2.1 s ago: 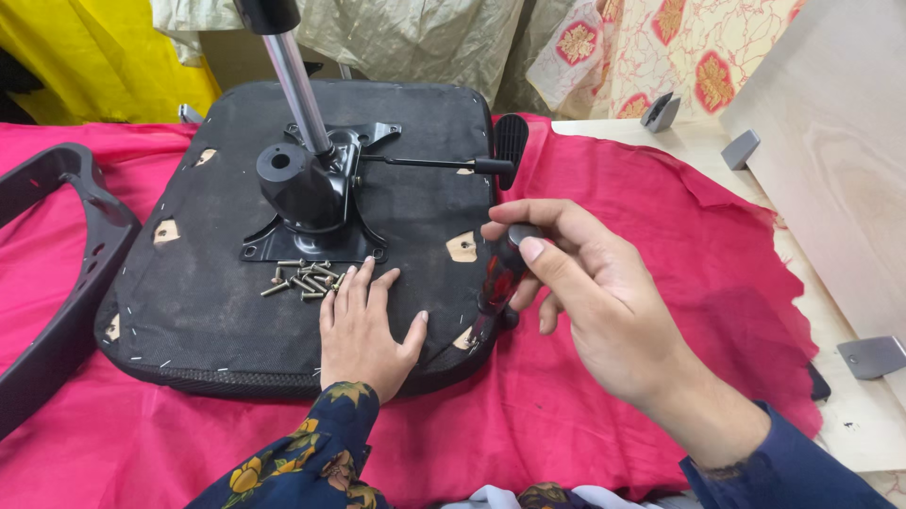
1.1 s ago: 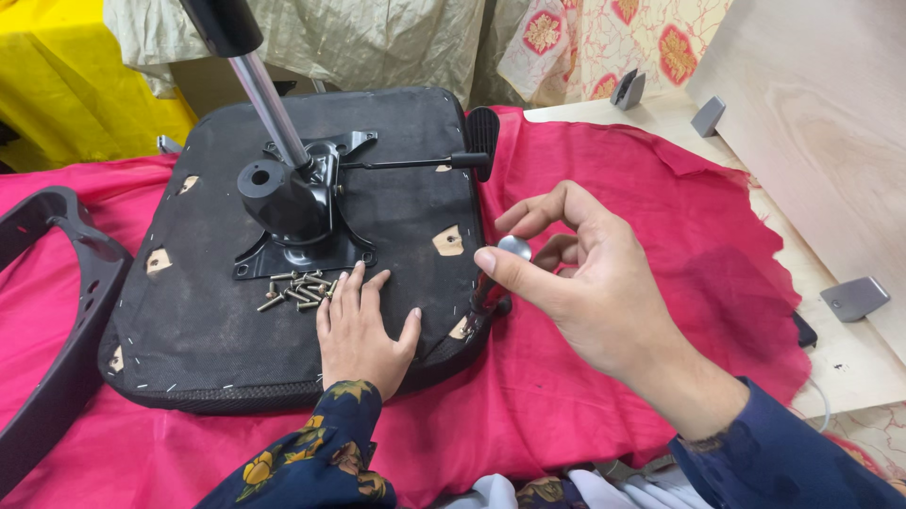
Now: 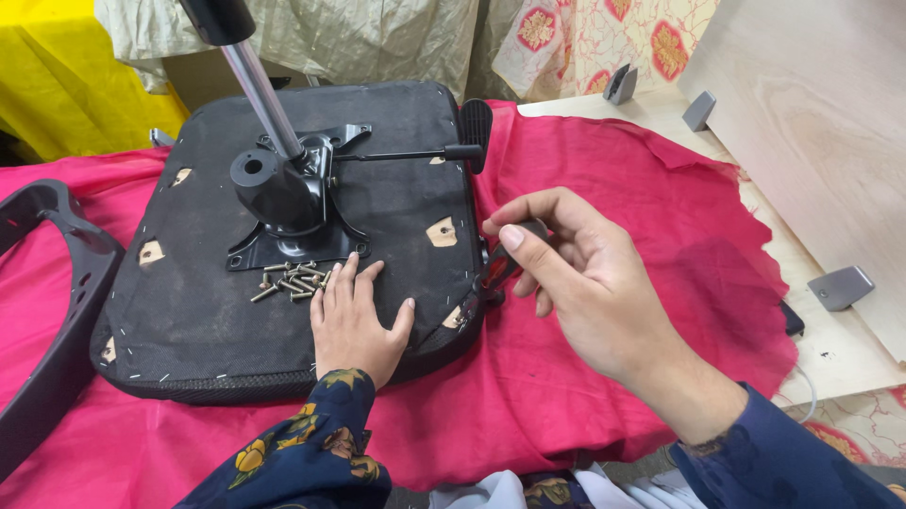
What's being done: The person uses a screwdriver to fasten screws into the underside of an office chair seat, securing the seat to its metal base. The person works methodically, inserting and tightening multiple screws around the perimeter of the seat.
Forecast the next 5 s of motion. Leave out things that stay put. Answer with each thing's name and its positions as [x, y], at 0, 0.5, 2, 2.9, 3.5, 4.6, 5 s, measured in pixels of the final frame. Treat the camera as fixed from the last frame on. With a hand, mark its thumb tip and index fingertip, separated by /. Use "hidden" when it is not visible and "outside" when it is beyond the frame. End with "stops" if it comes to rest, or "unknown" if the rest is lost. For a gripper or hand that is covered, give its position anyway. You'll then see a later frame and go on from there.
red and black screwdriver: [504, 259] [505, 272] [479, 256] [480, 260] [497, 216] [364, 344] [257, 352]
small metal screw: hidden hidden hidden hidden hidden [237, 287] [204, 298]
small metal screw: hidden hidden hidden [456, 312] [447, 305] [436, 310] [432, 311]
left hand: [408, 304]/[374, 264] [407, 303]/[373, 263] [433, 331]/[419, 292] [456, 323]/[446, 317] [459, 317]/[452, 311] [237, 297]/[235, 301] [192, 308]/[200, 291]
right hand: [513, 233]/[499, 224] [499, 252]/[527, 235] [470, 242]/[500, 222] [452, 256]/[463, 243] [559, 217]/[547, 209] [360, 367]/[338, 343] [234, 375]/[238, 356]

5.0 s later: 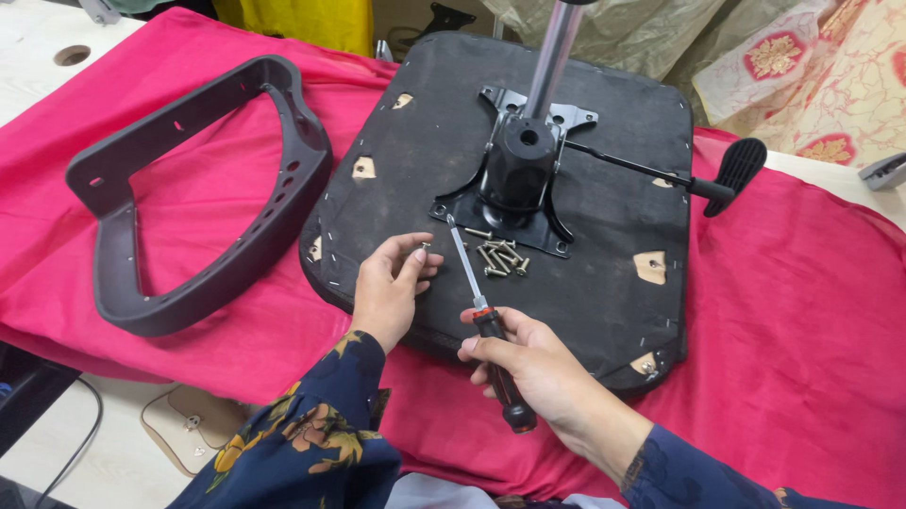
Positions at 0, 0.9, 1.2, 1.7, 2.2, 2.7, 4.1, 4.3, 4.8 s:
red and black screwdriver: [488, 328] [418, 260] [414, 278] [398, 269] [294, 177] [288, 160] [286, 139] [279, 140] [272, 138]
small metal screw: [426, 249] [317, 206] [313, 226] [313, 234] stops
left hand: [417, 254]/[422, 240] [315, 208]/[309, 202] [309, 230]/[304, 225] [307, 228]/[305, 230] [315, 235]/[313, 230] stops
right hand: [470, 342]/[461, 321] [405, 274]/[415, 259] [402, 294]/[413, 277] [396, 302]/[393, 244] [283, 182]/[287, 151] [262, 168]/[270, 121] [267, 143]/[270, 107] [264, 137]/[265, 117] [256, 117]/[267, 105]

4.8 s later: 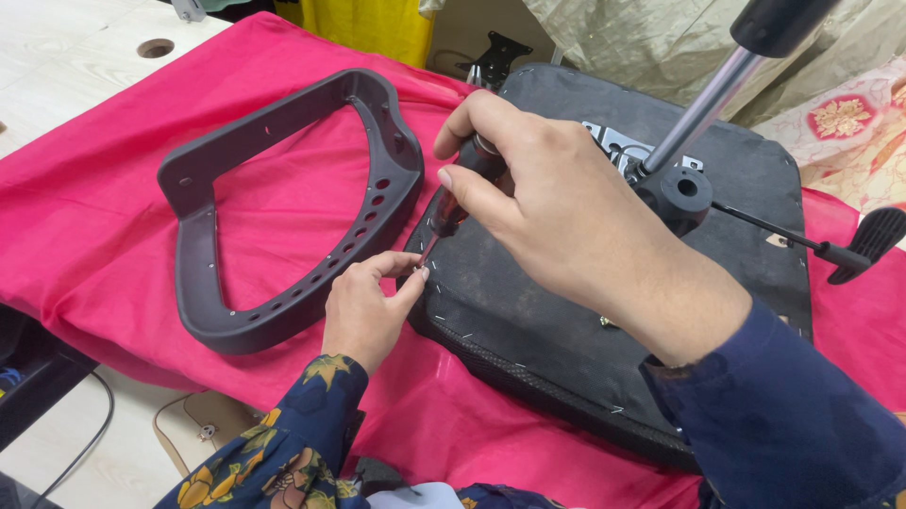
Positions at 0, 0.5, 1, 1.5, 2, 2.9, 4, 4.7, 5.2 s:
red and black screwdriver: [457, 195] [453, 197] [445, 201] [441, 200] [431, 211] [432, 183] [430, 210] [430, 205] [442, 209]
right hand: [450, 173]/[450, 153] [455, 187]/[441, 132] [431, 172]/[447, 140] [424, 160]/[417, 133] [422, 161]/[402, 117] [445, 132]/[419, 81] [424, 158]/[406, 124] [435, 150]/[399, 98] [457, 166]/[414, 121]

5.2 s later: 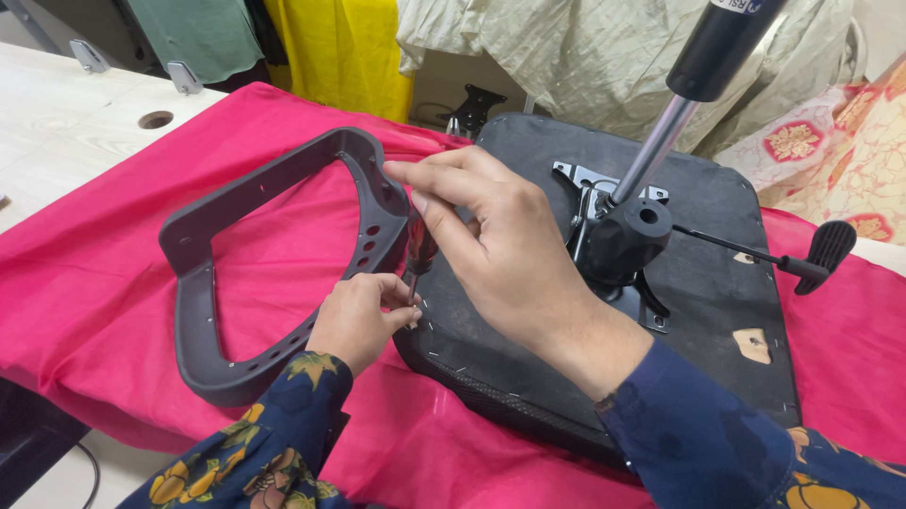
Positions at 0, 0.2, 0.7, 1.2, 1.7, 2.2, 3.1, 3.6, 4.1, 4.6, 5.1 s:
red and black screwdriver: [420, 240] [415, 240] [415, 237] [405, 238] [404, 247] [415, 239] [402, 249] [402, 239] [402, 244] [397, 245] [408, 248]
right hand: [431, 202]/[393, 166] [428, 201]/[391, 150] [411, 175]/[391, 120] [403, 182]/[376, 138] [390, 205]/[369, 176] [400, 206]/[388, 169] [388, 202]/[373, 164] [393, 183]/[375, 149] [400, 187]/[370, 141] [393, 197]/[357, 151] [400, 196]/[372, 161]

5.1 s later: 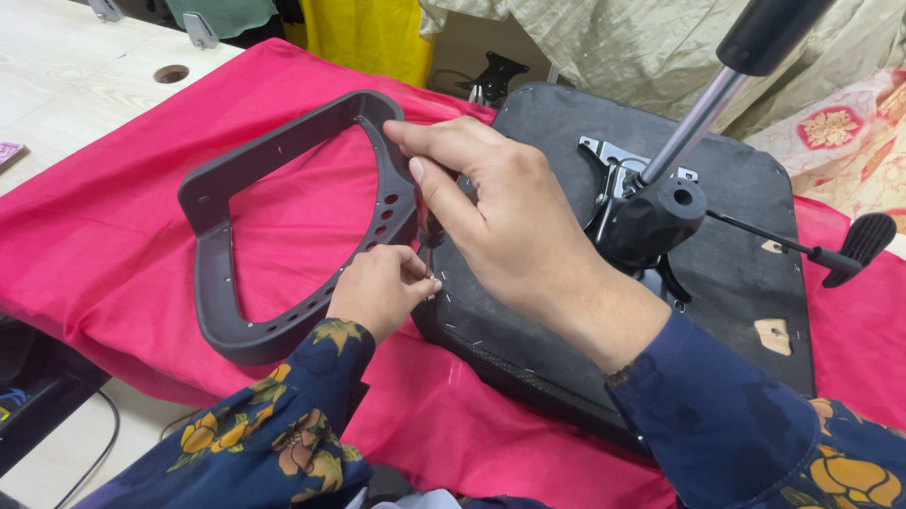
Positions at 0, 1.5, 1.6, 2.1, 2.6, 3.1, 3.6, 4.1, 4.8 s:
left hand: [436, 287]/[422, 284] [424, 293]/[431, 280] [431, 291]/[427, 272] [432, 295]/[437, 270] [423, 295]/[439, 262] [430, 291]/[431, 263] [433, 289]/[428, 262] [433, 289]/[426, 260] [431, 291]/[433, 268]
right hand: [423, 165]/[395, 127] [450, 171]/[431, 152] [439, 154]/[425, 125] [435, 145]/[402, 105] [427, 158]/[395, 117] [410, 147]/[394, 128] [431, 154]/[424, 128] [453, 155]/[430, 134] [450, 149]/[423, 100]

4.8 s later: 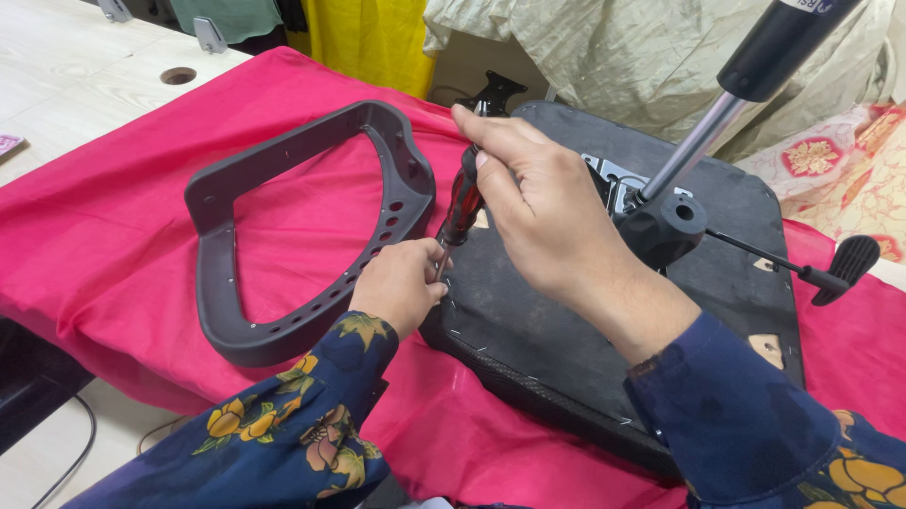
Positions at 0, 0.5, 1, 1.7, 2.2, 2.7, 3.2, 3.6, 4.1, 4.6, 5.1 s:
red and black screwdriver: [463, 205] [461, 205] [459, 210] [462, 207] [458, 208] [444, 216] [452, 215] [448, 208] [445, 198] [460, 211] [460, 218]
left hand: [441, 292]/[443, 270] [441, 286]/[436, 260] [442, 288]/[441, 261] [439, 287]/[434, 263] [438, 287]/[434, 263] [439, 289]/[433, 264] [434, 292]/[442, 270] [428, 294]/[436, 271] [428, 292]/[434, 264] [436, 290]/[434, 279] [430, 294]/[432, 284]
right hand: [479, 149]/[453, 101] [473, 160]/[454, 119] [466, 169]/[451, 135] [479, 155]/[453, 109] [476, 164]/[450, 122] [450, 171]/[428, 132] [455, 175]/[439, 146] [463, 175]/[427, 120] [465, 156]/[451, 131] [457, 166]/[485, 165] [456, 187]/[487, 169]

